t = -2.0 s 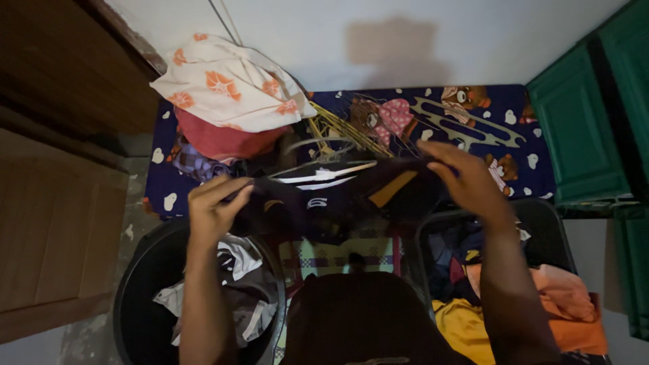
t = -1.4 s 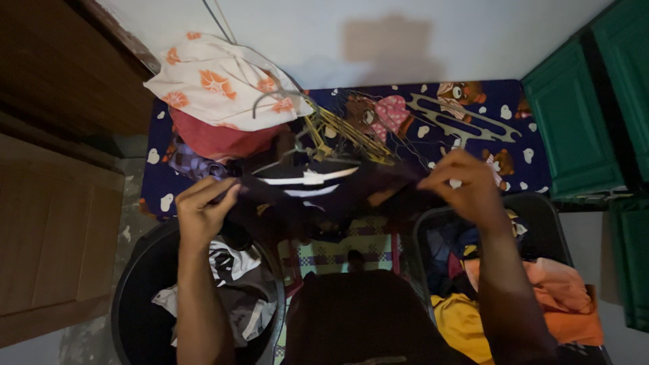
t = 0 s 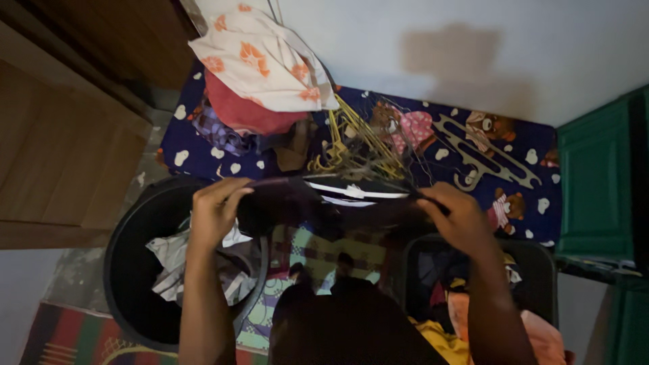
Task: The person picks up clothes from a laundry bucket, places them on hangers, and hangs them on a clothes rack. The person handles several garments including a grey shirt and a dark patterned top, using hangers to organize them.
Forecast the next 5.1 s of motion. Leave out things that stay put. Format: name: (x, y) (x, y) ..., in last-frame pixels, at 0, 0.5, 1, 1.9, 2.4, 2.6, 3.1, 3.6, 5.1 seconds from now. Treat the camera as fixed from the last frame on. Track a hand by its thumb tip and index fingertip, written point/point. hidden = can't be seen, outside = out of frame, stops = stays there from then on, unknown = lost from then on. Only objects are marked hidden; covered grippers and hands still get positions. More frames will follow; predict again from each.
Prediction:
dark jersey with white collar on a hanger: (337, 206) (352, 210) (453, 242) outside outside outside outside outside outside
left hand: (246, 189)/(246, 183) (264, 200)/(256, 187) (324, 199)/(327, 190) (544, 293)/(556, 292) (636, 340)/outside (625, 330)/(641, 328) (579, 291)/(586, 288) (540, 279)/(545, 275) (561, 292)/(569, 285)
right hand: (420, 203)/(422, 192) (449, 207)/(449, 198) (634, 300)/outside outside unknown

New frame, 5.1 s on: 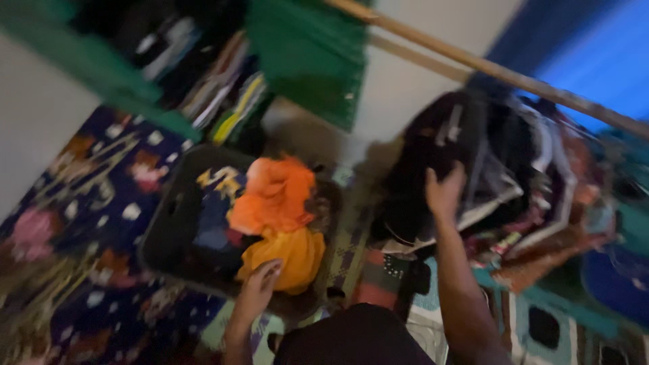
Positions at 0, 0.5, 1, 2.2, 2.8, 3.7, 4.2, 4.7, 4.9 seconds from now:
left hand: (279, 272)/(279, 261) (253, 358)/(252, 340) outside outside outside outside outside outside outside
right hand: (430, 170)/(458, 160) (335, 231)/(337, 223) (247, 362)/(246, 353) outside outside outside outside outside outside

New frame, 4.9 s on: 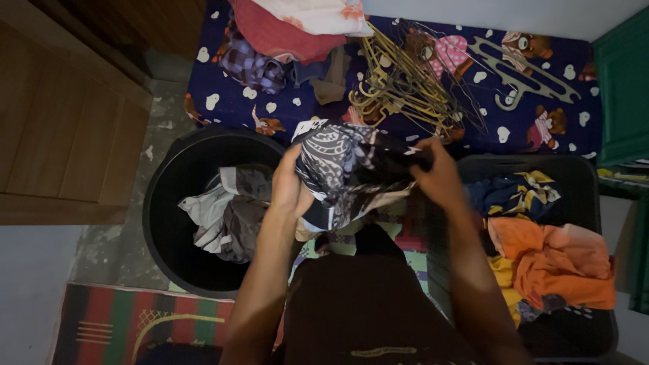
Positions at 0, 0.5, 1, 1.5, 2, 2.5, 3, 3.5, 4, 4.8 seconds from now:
black and white patterned shirt: (350, 172) (315, 167) (308, 174) (329, 169) (390, 195) (361, 195) (342, 192) (335, 187) (373, 179) (372, 187)
left hand: (299, 145)/(321, 138) (284, 145)/(309, 131) (249, 148)/(271, 131) (247, 165)/(259, 151) (351, 199)/(344, 181) (340, 179)/(345, 186) (324, 157)/(334, 162) (300, 149)/(308, 148) (331, 161)/(315, 138) (356, 190)/(353, 182)
right hand: (417, 167)/(419, 149) (346, 204)/(338, 194) (369, 216)/(367, 209) (433, 155)/(424, 157) (415, 159)/(412, 169) (412, 163)/(406, 170) (358, 206)/(353, 197) (371, 194)/(367, 192) (417, 165)/(420, 172) (395, 170)/(400, 167)

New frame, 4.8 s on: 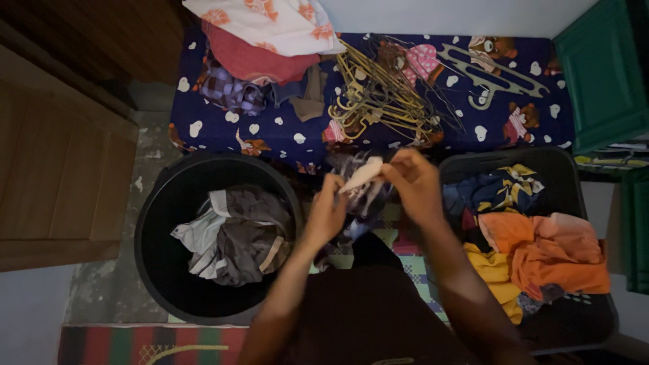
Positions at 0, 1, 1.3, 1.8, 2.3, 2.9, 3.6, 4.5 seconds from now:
black and white patterned shirt: (362, 188) (340, 191) (338, 194) (349, 203) (350, 200) (343, 202) (340, 212) (347, 205)
left hand: (346, 190)/(343, 182) (323, 172)/(339, 176) (321, 175)/(333, 176) (320, 172)/(329, 178) (341, 183)/(332, 176) (326, 175)/(333, 185) (328, 177)/(332, 187) (330, 172)/(329, 181)
right hand: (384, 167)/(389, 164) (348, 201)/(350, 184) (354, 208)/(358, 194) (365, 213)/(358, 185) (374, 177)/(374, 170) (350, 208)/(352, 192) (343, 226)/(341, 223) (357, 210)/(349, 206)

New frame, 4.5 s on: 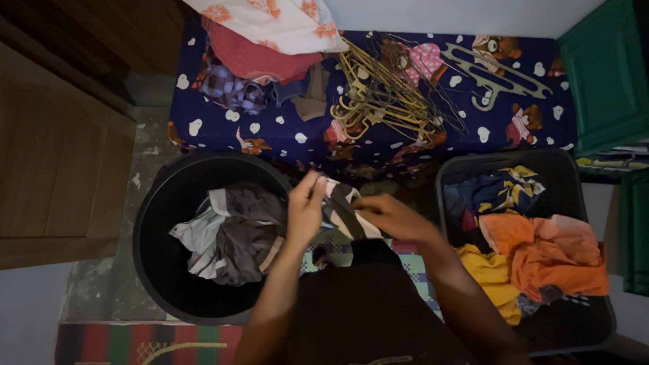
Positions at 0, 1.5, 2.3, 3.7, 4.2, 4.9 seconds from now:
black and white patterned shirt: (345, 211) (406, 191) (347, 195) (359, 221) (353, 190) (359, 202)
left hand: (326, 179)/(325, 188) (367, 206)/(362, 184) (332, 168)/(343, 171) (345, 200)/(343, 193) (299, 182)/(299, 183) (316, 181)/(310, 177)
right hand: (355, 215)/(348, 212) (428, 158)/(442, 153) (380, 211)/(378, 200) (390, 215)/(387, 207) (395, 199)/(400, 188) (389, 175)/(399, 167)

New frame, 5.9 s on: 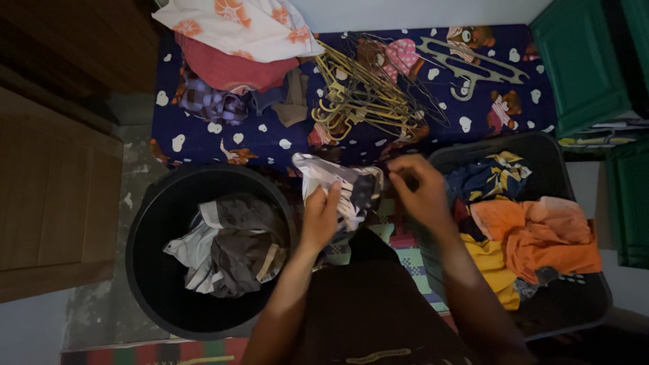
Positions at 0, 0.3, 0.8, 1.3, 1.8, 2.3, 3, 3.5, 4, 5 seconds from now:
black and white patterned shirt: (342, 191) (335, 193) (335, 197) (330, 197) (339, 202) (345, 203) (351, 232) (360, 224) (350, 223) (387, 188)
left hand: (340, 184)/(343, 195) (339, 186)/(344, 200) (345, 193)/(349, 206) (326, 191)/(336, 203) (314, 189)/(326, 195) (325, 206)/(322, 220) (346, 218)/(348, 208) (349, 230)/(352, 206) (352, 215)/(354, 207) (319, 187)/(322, 177)
right hand: (392, 177)/(389, 170) (359, 216)/(357, 211) (350, 227)/(351, 219) (353, 220)/(353, 217) (376, 208)/(375, 209) (401, 186)/(403, 185) (379, 227)/(383, 205) (383, 221)/(381, 214) (375, 222)/(370, 212) (451, 151)/(456, 144)

